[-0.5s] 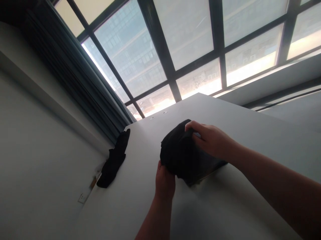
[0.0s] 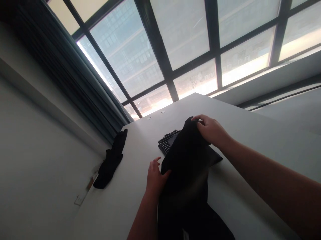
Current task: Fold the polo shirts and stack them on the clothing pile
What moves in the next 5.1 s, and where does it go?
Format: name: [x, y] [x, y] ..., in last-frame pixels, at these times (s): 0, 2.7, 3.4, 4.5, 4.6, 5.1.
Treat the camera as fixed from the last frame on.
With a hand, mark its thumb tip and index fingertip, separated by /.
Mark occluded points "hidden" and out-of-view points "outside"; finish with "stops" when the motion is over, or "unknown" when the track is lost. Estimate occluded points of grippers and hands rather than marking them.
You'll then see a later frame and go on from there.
black garment: [187, 181] [176, 171] [184, 164] [178, 167] [176, 168] [183, 164]
left hand: [168, 168]/[163, 158] [134, 170]/[137, 167] [157, 200]/[158, 189] [145, 184]/[149, 175] [142, 178]/[144, 172] [156, 183]/[155, 174]

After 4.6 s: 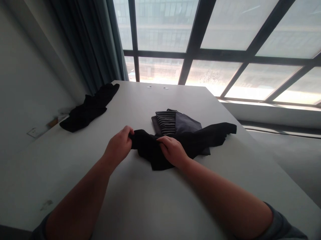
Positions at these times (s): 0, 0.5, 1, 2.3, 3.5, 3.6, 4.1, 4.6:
black garment: [181, 144] [186, 143] [186, 143] [184, 144] [181, 145] [179, 148] [179, 154] [186, 165]
left hand: [129, 139]/[133, 134] [140, 148]/[142, 140] [139, 136]/[137, 133] [147, 152]/[147, 147] [141, 152]/[142, 148] [141, 162]/[145, 154] [138, 160]/[138, 159] [123, 137]/[123, 135]
right hand: [161, 144]/[156, 142] [170, 139]/[164, 136] [165, 142]/[161, 142] [162, 152]/[160, 152] [165, 167]/[154, 151] [172, 166]/[163, 149] [192, 152]/[185, 142] [196, 154]/[190, 148]

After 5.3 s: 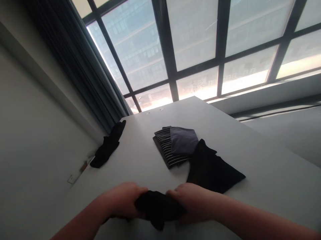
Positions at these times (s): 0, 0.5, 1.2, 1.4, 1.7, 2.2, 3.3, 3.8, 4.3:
black garment: [196, 181] [136, 168] [110, 126] [109, 144] [108, 150] stops
gray-blue garment: [184, 141] [184, 141] [184, 141] [184, 141] [184, 141] [184, 141] [179, 142] [173, 150] [163, 145]
left hand: [143, 219]/[146, 206] [105, 135]/[106, 133] [110, 127]/[102, 125] [117, 147]/[109, 147] [114, 150]/[109, 149] [121, 154]/[118, 149] [176, 165]/[171, 150] [163, 155]/[165, 155] [139, 151]/[136, 151]
right hand: [182, 230]/[170, 202] [174, 200]/[166, 191] [172, 176]/[170, 178] [172, 176]/[170, 178] [171, 174]/[170, 177] [178, 164]/[175, 166] [184, 156]/[180, 154] [182, 165]/[174, 151] [196, 143]/[200, 143]

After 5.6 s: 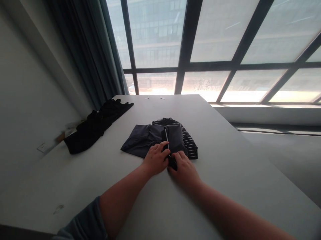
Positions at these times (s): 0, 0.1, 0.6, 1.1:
gray-blue garment: [153, 141] [153, 141] [156, 143] [165, 145]
left hand: [168, 158]/[170, 154] [168, 157]/[169, 155] [166, 157]/[167, 159] [147, 142]/[146, 146]
right hand: [173, 164]/[172, 159] [176, 163]/[173, 161] [184, 165]/[178, 168] [204, 152]/[206, 156]

